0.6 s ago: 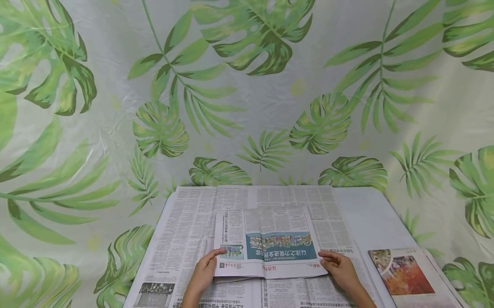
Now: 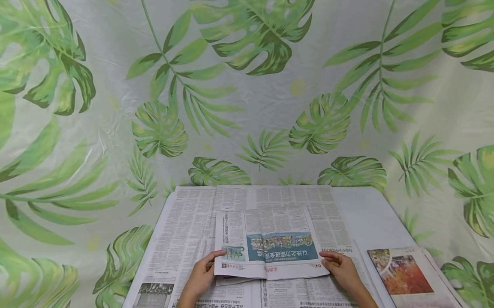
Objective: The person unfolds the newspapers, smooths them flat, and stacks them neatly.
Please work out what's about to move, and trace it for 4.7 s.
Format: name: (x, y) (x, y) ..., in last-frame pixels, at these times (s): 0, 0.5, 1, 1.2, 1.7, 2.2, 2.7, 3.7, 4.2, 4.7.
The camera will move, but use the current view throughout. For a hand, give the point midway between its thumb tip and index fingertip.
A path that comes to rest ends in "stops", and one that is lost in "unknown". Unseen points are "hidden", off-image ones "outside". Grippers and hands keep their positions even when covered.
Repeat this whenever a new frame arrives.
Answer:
newspaper with teal picture and red masthead: (269, 243) (269, 243) (267, 244) (267, 243) (268, 243) (268, 244) (268, 243) (271, 250) (270, 256) (271, 259)
left hand: (228, 255) (226, 253) (226, 249) (226, 247) (224, 242) (224, 237) (223, 239) (217, 238) (213, 234) (212, 232)
right hand: (323, 256) (324, 254) (325, 253) (325, 253) (326, 250) (324, 243) (320, 237) (326, 239) stops

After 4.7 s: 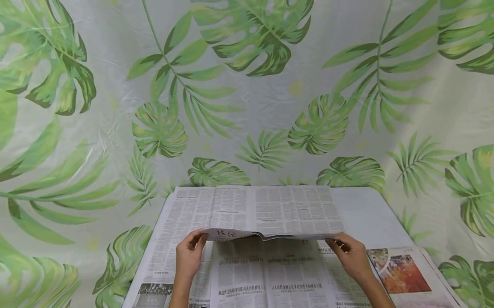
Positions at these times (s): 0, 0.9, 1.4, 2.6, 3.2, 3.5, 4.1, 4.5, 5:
newspaper with teal picture and red masthead: (270, 258) (270, 259) (269, 258) (268, 250) (267, 246) stops
left hand: (211, 232) (215, 229) (214, 229) (220, 234) (221, 237) (221, 238) (221, 234) stops
right hand: (328, 238) (330, 238) (323, 240) (316, 236) (315, 241) (316, 241) stops

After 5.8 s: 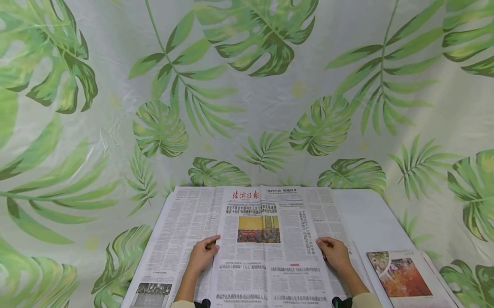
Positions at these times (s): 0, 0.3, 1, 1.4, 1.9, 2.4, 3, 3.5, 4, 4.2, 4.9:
left hand: (223, 240) (222, 237) (222, 237) (222, 237) (222, 237) (224, 236) (238, 236) (259, 234) (280, 238) (286, 240) (304, 240)
right hand: (320, 238) (318, 240) (317, 250) (317, 257) (319, 259) (319, 257) (317, 254) (315, 255) (313, 253) stops

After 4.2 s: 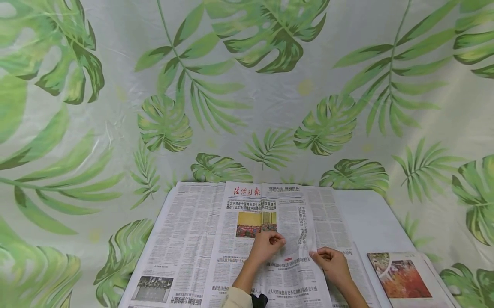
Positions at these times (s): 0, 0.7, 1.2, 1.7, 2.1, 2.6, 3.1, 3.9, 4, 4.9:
left hand: (288, 239) (306, 239) (309, 238) (310, 241) (309, 243) (304, 241) (298, 239) (297, 235) (296, 234) (269, 226)

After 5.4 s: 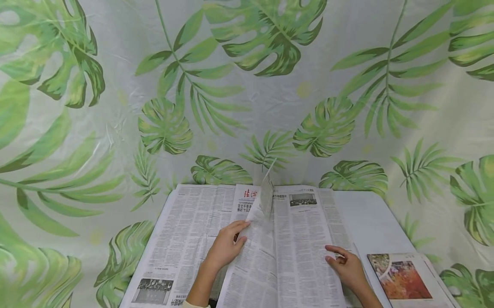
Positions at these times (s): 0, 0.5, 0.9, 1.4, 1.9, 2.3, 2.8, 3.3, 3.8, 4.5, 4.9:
newspaper with teal picture and red masthead: (276, 243) (275, 243) (273, 243) (269, 245) (266, 244) (262, 245) (258, 244) (254, 244) stops
left hand: (252, 228) (234, 231) (223, 232) (211, 233) (205, 240) (196, 242) (185, 242) (174, 247) (167, 250) (158, 254) (154, 254)
right hand: (328, 250) (331, 250) (335, 250) (339, 251) (343, 252) (346, 253) (351, 253) (353, 255) stops

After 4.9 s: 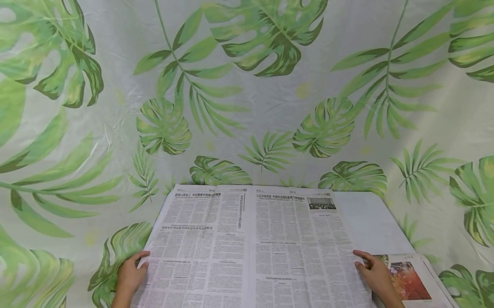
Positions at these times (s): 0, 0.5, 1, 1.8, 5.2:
left hand: (153, 256) (153, 255) (152, 255) (151, 255) (179, 261)

